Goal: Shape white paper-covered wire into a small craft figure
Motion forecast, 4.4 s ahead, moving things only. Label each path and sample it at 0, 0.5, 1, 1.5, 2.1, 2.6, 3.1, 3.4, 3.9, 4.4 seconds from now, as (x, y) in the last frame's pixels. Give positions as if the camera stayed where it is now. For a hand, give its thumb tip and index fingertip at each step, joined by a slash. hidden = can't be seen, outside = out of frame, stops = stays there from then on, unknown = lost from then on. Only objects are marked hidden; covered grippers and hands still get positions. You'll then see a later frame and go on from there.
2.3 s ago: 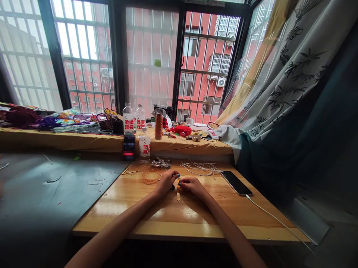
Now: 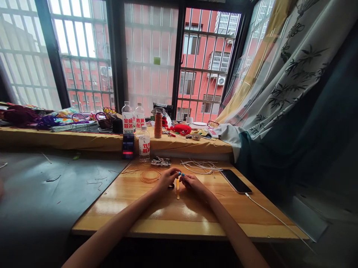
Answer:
left hand: (180, 174)/(181, 175) (181, 175)/(180, 177) (180, 174)/(180, 175) (181, 178)/(182, 179) (180, 178)/(179, 180) (182, 179)/(184, 180) (177, 179)/(178, 180) (178, 178)/(177, 179) (183, 180)/(186, 181) (177, 178)/(178, 179)
right hand: (182, 175)/(181, 181) (182, 174)/(182, 181) (183, 173)/(184, 181) (187, 169)/(187, 173) (181, 179)/(181, 182) (185, 171)/(186, 175) (181, 179)/(180, 182) (181, 179)/(180, 183) (185, 173)/(185, 177) (180, 179)/(181, 182)

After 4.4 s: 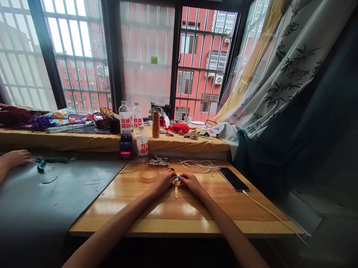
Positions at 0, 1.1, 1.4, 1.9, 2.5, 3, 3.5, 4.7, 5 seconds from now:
left hand: (175, 177)/(176, 178) (178, 178)/(180, 179) (175, 178)/(175, 180) (180, 180)/(182, 181) (176, 177)/(180, 178) (177, 175)/(180, 174) (177, 174)/(179, 169) (177, 177)/(178, 176) (177, 176)/(179, 176)
right hand: (178, 178)/(179, 181) (183, 172)/(183, 176) (179, 179)/(178, 182) (183, 172)/(182, 176) (179, 175)/(178, 178) (178, 176)/(176, 178) (178, 176)/(176, 180) (179, 178)/(176, 182) (180, 173)/(177, 181)

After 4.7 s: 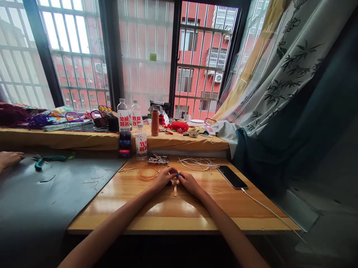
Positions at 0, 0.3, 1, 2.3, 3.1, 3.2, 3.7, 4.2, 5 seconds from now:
small white wire craft figure: (176, 175) (177, 174) (177, 175) (178, 174) (183, 173) (184, 173) (185, 176) (189, 178) (180, 172)
left hand: (177, 174)/(177, 174) (176, 174)/(178, 173) (177, 175)/(179, 175) (177, 174)/(179, 177) (177, 175)/(180, 178) (177, 176)/(180, 179) (180, 180)/(182, 183) (184, 183)/(184, 188) (177, 173)/(178, 174)
right hand: (178, 175)/(175, 179) (179, 171)/(176, 179) (177, 171)/(178, 177) (179, 174)/(177, 177) (189, 166)/(187, 172) (190, 166)/(188, 171) (191, 165)/(189, 171) (191, 167)/(190, 172) (181, 171)/(182, 177)

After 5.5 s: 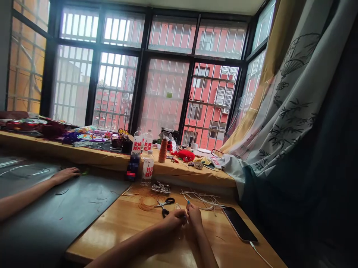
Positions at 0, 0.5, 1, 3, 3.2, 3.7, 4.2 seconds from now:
small white wire craft figure: (186, 211) (184, 212) (180, 204) (155, 189) (156, 189) (157, 189) (159, 184)
black-handled scissors: (164, 205) (164, 205) (166, 209) (164, 211) (167, 212) (176, 202) (190, 201)
right hand: (188, 202)/(188, 212) (188, 202)/(186, 208) (188, 193)/(187, 199) (166, 214)/(164, 213) (168, 210)/(163, 209) (177, 203)/(173, 197) (192, 193)/(187, 192)

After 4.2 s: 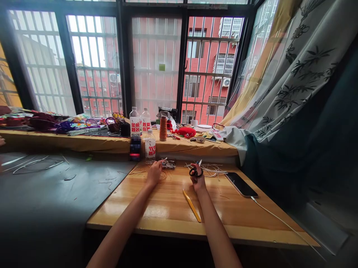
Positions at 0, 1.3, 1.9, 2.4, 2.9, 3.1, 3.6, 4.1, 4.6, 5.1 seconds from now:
small white wire craft figure: (164, 161) (173, 161) (173, 162) (171, 162) (172, 162) (173, 162) (173, 162) (173, 163) (175, 165) (178, 164)
black-handled scissors: (196, 170) (177, 174) (177, 175) (175, 176) (175, 176) (175, 176) (175, 176) (174, 176) (198, 173) (201, 179)
left hand: (162, 165)/(164, 163) (172, 169)/(173, 170) (174, 169)/(173, 171) (173, 168)/(172, 170) (172, 168)/(173, 169) (171, 171)/(173, 169) (172, 169)/(173, 170) (173, 169)/(173, 170) (174, 168)/(172, 170) (176, 167)/(174, 170)
right hand: (197, 164)/(192, 164) (172, 172)/(172, 175) (172, 173)/(174, 176) (170, 173)/(172, 177) (169, 172)/(171, 178) (169, 172)/(171, 178) (169, 173)/(171, 177) (169, 173)/(171, 178) (197, 171)/(200, 165) (203, 183)/(205, 173)

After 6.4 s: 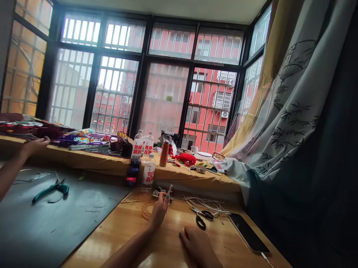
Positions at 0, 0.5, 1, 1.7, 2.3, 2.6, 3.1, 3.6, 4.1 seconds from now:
small white wire craft figure: (169, 191) (177, 197) (175, 193) (176, 195) stops
yellow tweezers: (183, 232) (185, 201) (186, 207) (184, 212) (177, 213) stops
left hand: (168, 195)/(169, 198) (172, 199)/(172, 204) (174, 200)/(173, 202) (173, 199)/(171, 205) (174, 202)/(172, 207) (173, 200)/(171, 205) (173, 201)/(171, 206) stops
right hand: (184, 230)/(185, 240) (184, 203)/(184, 201) (187, 205)/(186, 204) (182, 210)/(180, 209) (176, 215)/(174, 210) stops

